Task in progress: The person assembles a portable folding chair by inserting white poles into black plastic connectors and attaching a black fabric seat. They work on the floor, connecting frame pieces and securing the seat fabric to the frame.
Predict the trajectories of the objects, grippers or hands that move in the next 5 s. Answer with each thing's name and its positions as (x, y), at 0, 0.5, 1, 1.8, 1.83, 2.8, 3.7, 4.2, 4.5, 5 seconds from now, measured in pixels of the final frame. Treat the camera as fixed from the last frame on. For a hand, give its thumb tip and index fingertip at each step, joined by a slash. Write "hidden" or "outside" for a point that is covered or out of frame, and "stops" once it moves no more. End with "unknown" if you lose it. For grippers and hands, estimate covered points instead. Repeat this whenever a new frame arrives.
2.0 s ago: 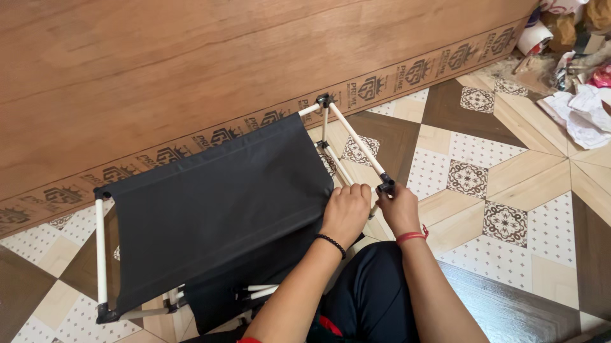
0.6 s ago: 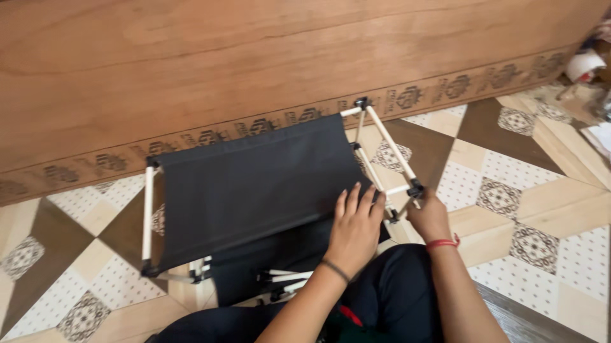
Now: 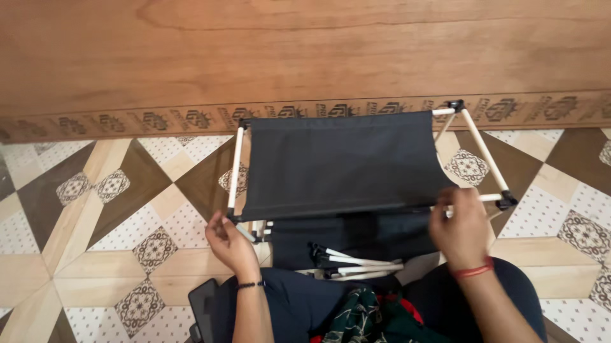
black fabric panel with two rods: (344, 164) (338, 167) (341, 168) (340, 166) (340, 166) (340, 168) (336, 165) (329, 152) (330, 154) (332, 160)
left hand: (224, 218)/(218, 212) (226, 217)/(236, 211) (228, 218)/(238, 212) (230, 218)/(239, 214) (230, 218)/(238, 214) (230, 219)/(240, 215) (228, 219)/(239, 215) stops
right hand: (441, 200)/(444, 194) (240, 228)/(231, 210) (248, 226)/(245, 219) (249, 226)/(248, 219) (250, 226)/(250, 220) (251, 226)/(247, 214) (250, 224)/(247, 218) (279, 219)/(276, 209) (274, 220)/(266, 205) (248, 214)/(238, 194)

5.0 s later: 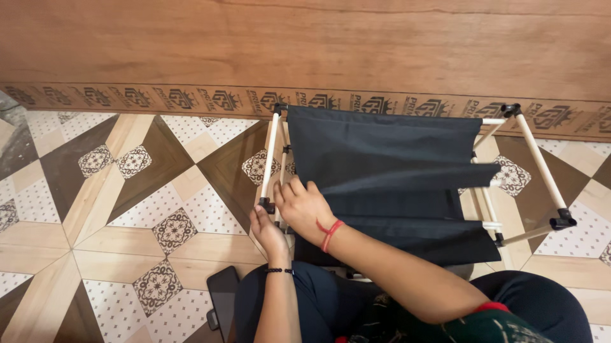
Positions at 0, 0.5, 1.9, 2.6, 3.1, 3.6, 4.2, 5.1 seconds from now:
black fabric panel with two rods: (384, 154) (381, 161) (380, 167) (387, 166) (384, 175) (385, 193) (387, 190) (431, 258)
left hand: (257, 207)/(267, 202) (258, 204)/(246, 196) (280, 126)/(283, 109) (278, 129)/(281, 111) (280, 129)/(279, 113) (287, 148)/(272, 130) (269, 204)/(236, 197) (279, 192)/(272, 199)
right hand: (288, 204)/(280, 182) (307, 213)/(305, 210) (295, 119)/(295, 122) (312, 123)/(311, 118) (309, 164)/(300, 152) (320, 208)/(315, 188) (384, 197)/(384, 193) (398, 271)/(392, 256)

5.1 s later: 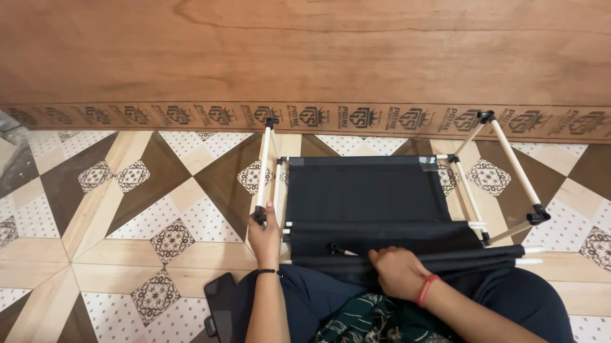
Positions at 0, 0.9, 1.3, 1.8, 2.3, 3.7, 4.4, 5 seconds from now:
black fabric panel with two rods: (415, 261) (399, 273) (397, 271) (391, 272) stops
short white pole: (264, 168) (264, 168) (264, 168) (264, 168) (256, 157) (252, 157) stops
left hand: (271, 203)/(265, 211) (273, 192)/(270, 209) (255, 195)/(277, 202) (265, 206)/(275, 212) (262, 198)/(280, 204) (261, 202)/(281, 211) stops
right hand: (384, 274)/(378, 261) (363, 277)/(365, 265) (348, 270)/(357, 260) (280, 174)/(277, 176) (263, 167)/(265, 177) (257, 174)/(268, 178) (263, 167)/(271, 175) (263, 162)/(275, 175)

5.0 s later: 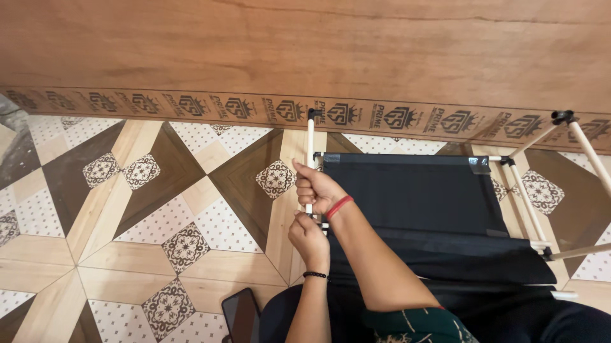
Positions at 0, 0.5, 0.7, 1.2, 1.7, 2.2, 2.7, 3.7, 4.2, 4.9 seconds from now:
right hand: (295, 161)/(309, 176) (305, 158)/(305, 177) (305, 160)/(301, 174) (306, 159)/(302, 174) (309, 161)/(299, 174) (305, 165)/(301, 178) (311, 164)/(305, 178) (307, 160)/(301, 174) (312, 165)/(305, 180) (316, 157)/(312, 172)

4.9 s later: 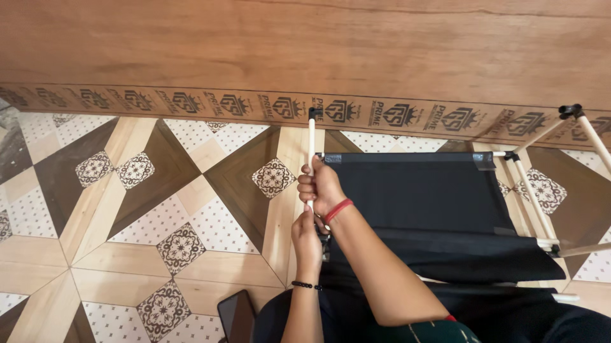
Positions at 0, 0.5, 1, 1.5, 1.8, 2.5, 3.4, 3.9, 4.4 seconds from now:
short white pole: (311, 166) (313, 163) (320, 171) (319, 173) (319, 176) (318, 175) (353, 219) (395, 284) (413, 294)
left hand: (305, 206)/(321, 225) (303, 206)/(320, 223) (312, 205)/(322, 215) (311, 205)/(317, 214) (311, 205)/(316, 218) (309, 206)/(315, 220) (308, 205)/(314, 220) (307, 204)/(307, 212) (318, 212)/(308, 208)
right hand: (315, 157)/(310, 173) (310, 161)/(310, 164) (322, 156)/(321, 174) (316, 171)/(319, 178) (320, 168)/(317, 186) (317, 176)/(328, 180) (355, 221)/(351, 227) (413, 285)/(408, 278) (415, 299)/(415, 282)

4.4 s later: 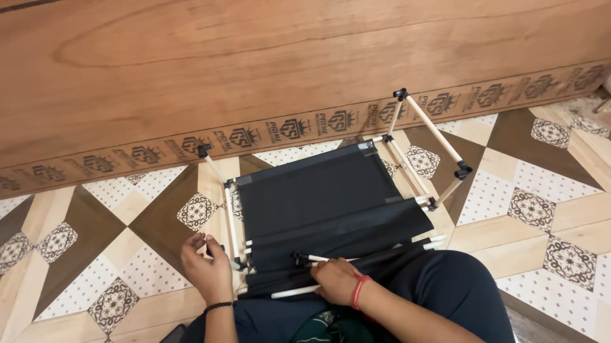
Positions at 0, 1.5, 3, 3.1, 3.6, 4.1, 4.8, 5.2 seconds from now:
short white pole: (313, 289) (326, 291) stops
short white pole: (433, 129) (439, 148) (434, 150) (433, 149) (433, 150) (417, 143) (312, 291) (312, 294)
left hand: (209, 238)/(201, 238) (473, 184)/(470, 191) (474, 185)/(463, 186) (474, 186)/(461, 184) (475, 183)/(462, 184) (480, 193)/(439, 185) (222, 246)/(176, 249) (224, 255)/(220, 249)
right hand: (318, 292)/(317, 277) (436, 148)/(439, 164) (429, 149)/(429, 155) (429, 149)/(436, 149) (431, 151)/(429, 160) (413, 149)/(415, 146) (331, 296)/(330, 288) (320, 298)/(325, 286)

